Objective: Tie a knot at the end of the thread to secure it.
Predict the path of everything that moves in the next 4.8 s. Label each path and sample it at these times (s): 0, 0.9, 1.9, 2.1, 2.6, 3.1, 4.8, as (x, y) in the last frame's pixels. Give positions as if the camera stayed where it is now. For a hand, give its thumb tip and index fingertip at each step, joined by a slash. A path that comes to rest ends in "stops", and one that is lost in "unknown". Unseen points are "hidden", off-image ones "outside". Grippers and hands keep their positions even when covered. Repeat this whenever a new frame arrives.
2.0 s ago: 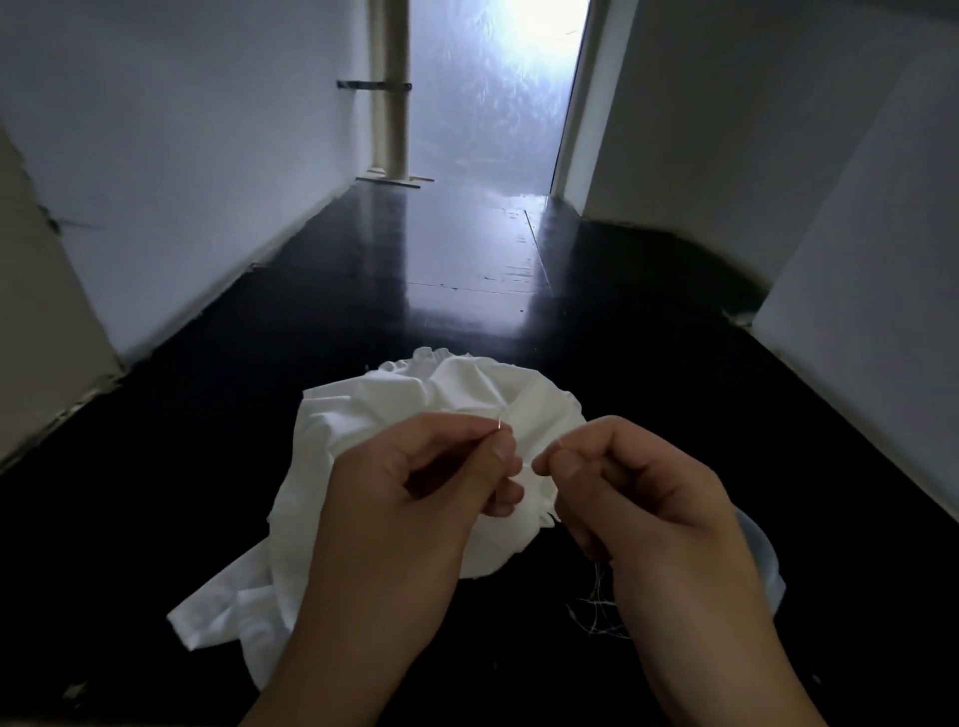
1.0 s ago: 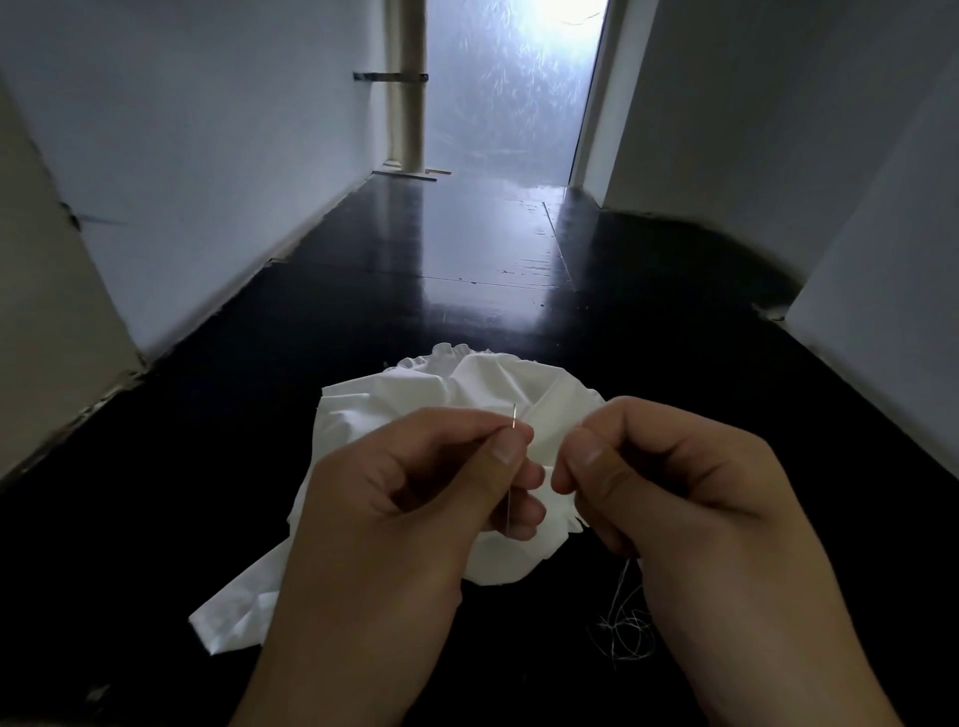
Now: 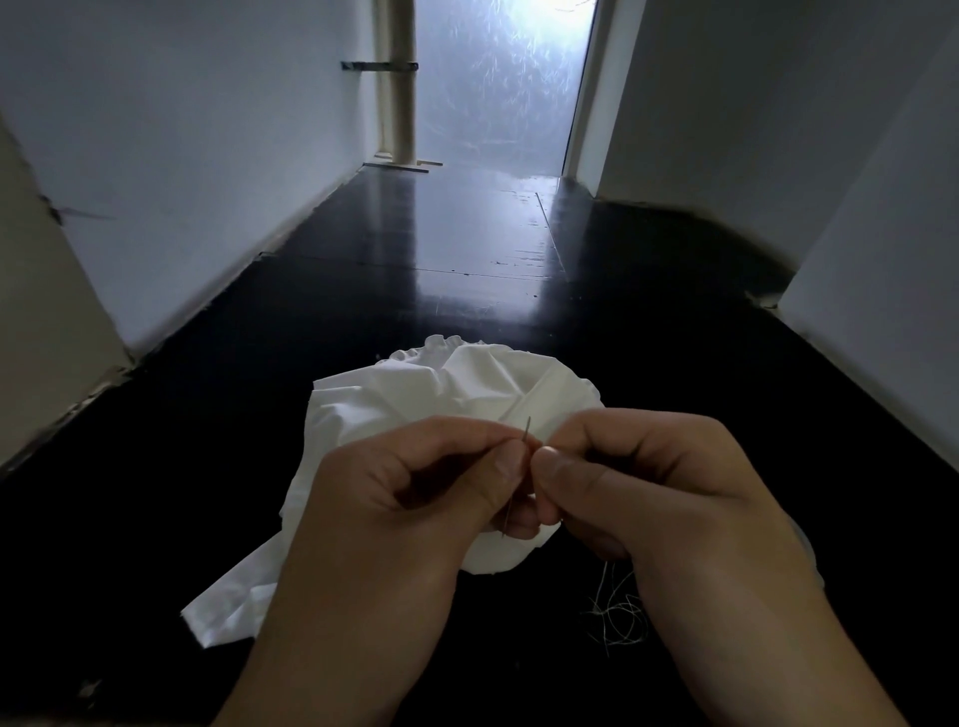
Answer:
sewing needle: (527, 430) (541, 448) (525, 447) (508, 436) (494, 422) (525, 431) (538, 451)
white thread: (611, 600) (617, 603) (606, 634) (607, 639) (614, 604) (602, 624) (602, 620)
left hand: (521, 463)/(557, 463) (531, 471)/(554, 462) (527, 471)/(547, 466) (509, 456)/(537, 468) (507, 454)/(519, 453) (531, 462)/(554, 450) (524, 504)/(549, 515)
right hand: (538, 467)/(530, 529) (536, 467)/(555, 541) (517, 493)/(534, 537) (509, 481)/(520, 483) (550, 441)/(556, 466) (547, 437)/(551, 471) (532, 449)/(533, 458)

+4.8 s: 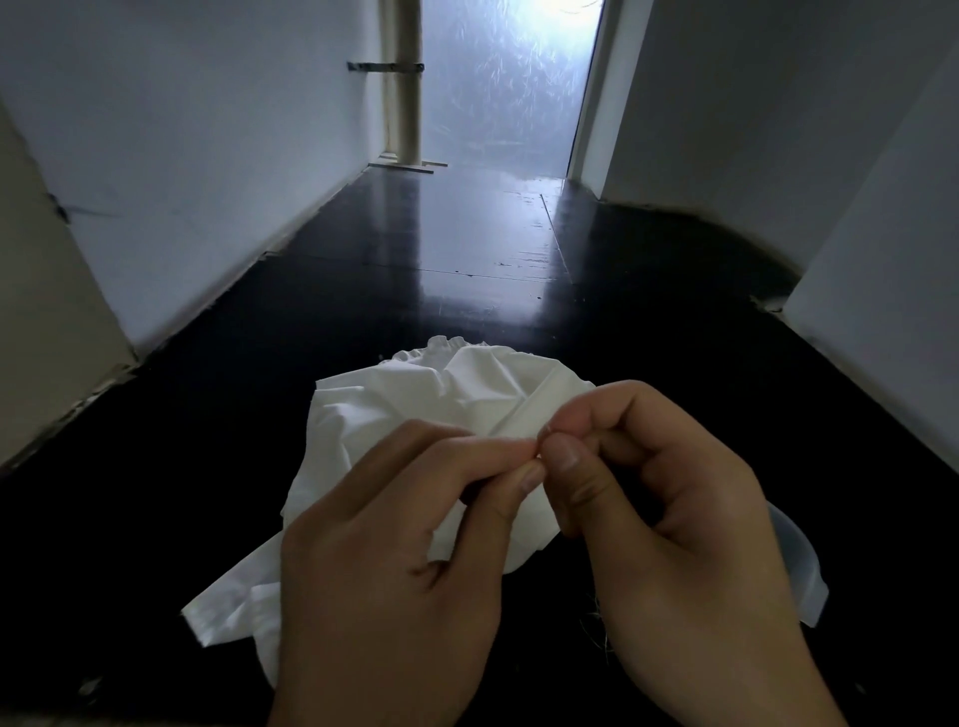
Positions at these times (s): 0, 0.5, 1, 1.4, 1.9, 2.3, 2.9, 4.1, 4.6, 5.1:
sewing needle: (539, 454) (517, 476) (494, 498) (484, 532) (508, 500) (538, 456) (509, 435) (520, 432) (525, 434) (529, 437)
white thread: (602, 627) hidden hidden hidden (608, 617) (622, 606) (622, 614) hidden hidden hidden
left hand: (525, 508)/(550, 519) (537, 462)/(554, 413) (491, 435)/(514, 460) (470, 418)/(503, 447) (488, 396)/(501, 393) (512, 483)/(554, 499) (507, 467)/(543, 467) (540, 472)/(559, 470) (536, 471)/(555, 466) (533, 480)/(576, 476)
right hand: (534, 453)/(535, 462) (539, 455)/(542, 472) (512, 469)/(515, 479) (498, 491)/(501, 499) (538, 459)/(547, 479) (566, 444)/(565, 457) (550, 452)/(557, 483) (542, 452)/(543, 492) stops

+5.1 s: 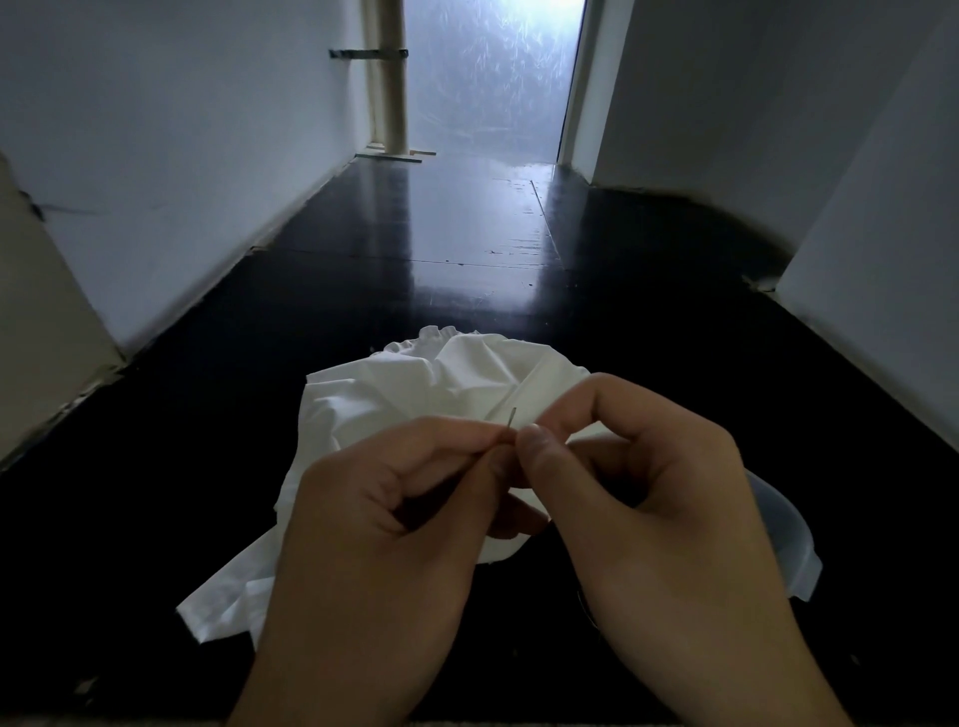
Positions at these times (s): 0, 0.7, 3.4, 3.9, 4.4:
left hand: (517, 463)/(558, 457) (516, 458)/(532, 442) unknown
right hand: (521, 432)/(525, 479) (509, 439)/(514, 481) (512, 445)/(521, 480) (508, 451)/(517, 486) (513, 445)/(521, 483)

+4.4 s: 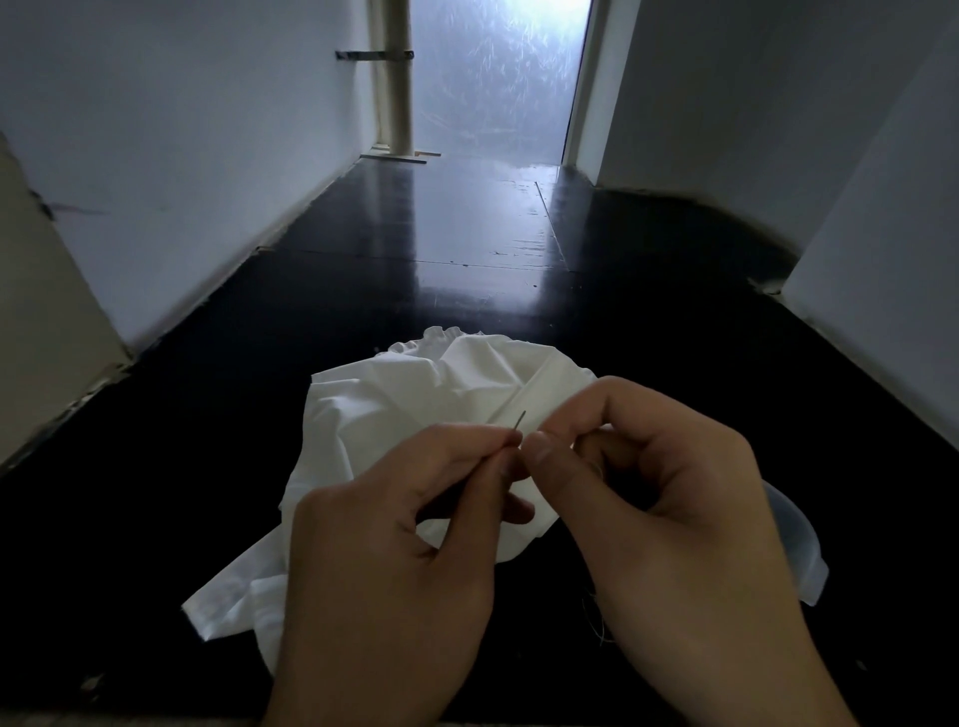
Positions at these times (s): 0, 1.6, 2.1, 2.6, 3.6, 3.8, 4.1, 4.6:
sewing needle: (518, 423) hidden (501, 400) (506, 406) (502, 418) (504, 419) (494, 415) (492, 410)
white thread: (599, 624) (600, 624) (597, 623) hidden hidden hidden (513, 463) (575, 618)
right hand: (521, 446)/(529, 485) (521, 456)/(526, 468) (508, 456)/(525, 473) (502, 478)/(514, 494) (474, 468)/(487, 410) (465, 528)/(486, 398) (498, 474)/(500, 421) (507, 464)/(516, 483)

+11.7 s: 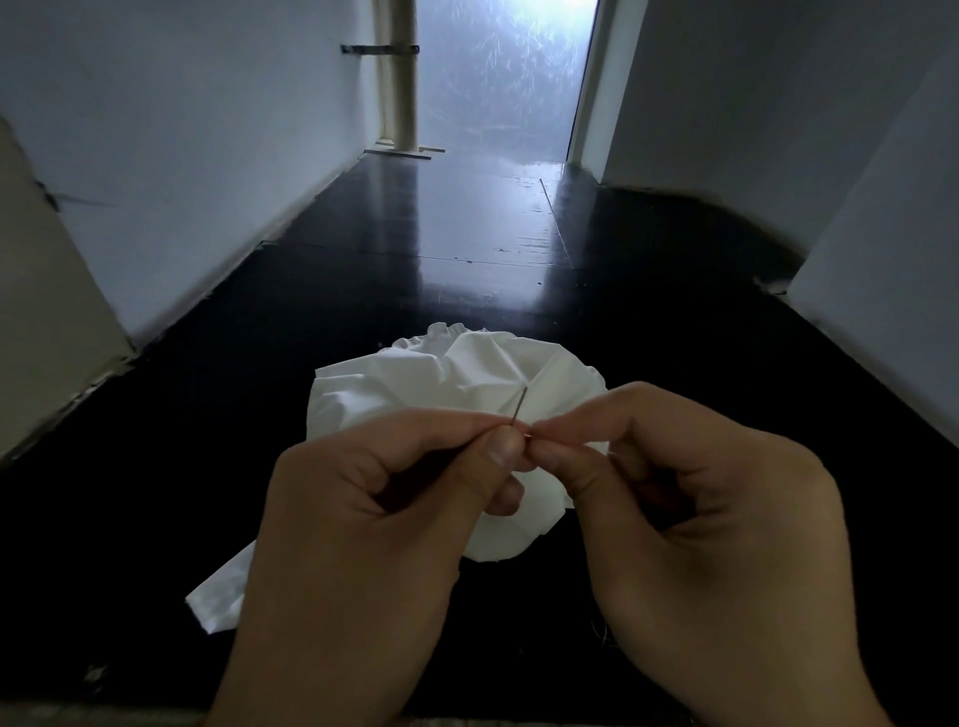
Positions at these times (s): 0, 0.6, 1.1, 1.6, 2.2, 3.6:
sewing needle: (518, 406) (501, 406) (496, 396) (532, 409) stops
white thread: hidden hidden (618, 435) (605, 444) (602, 448) (602, 452)
left hand: (506, 440)/(529, 429) (513, 452)/(537, 476) (543, 436)/(534, 454) (526, 453)/(529, 436) (532, 451)/(527, 435) (525, 456)/(518, 439)

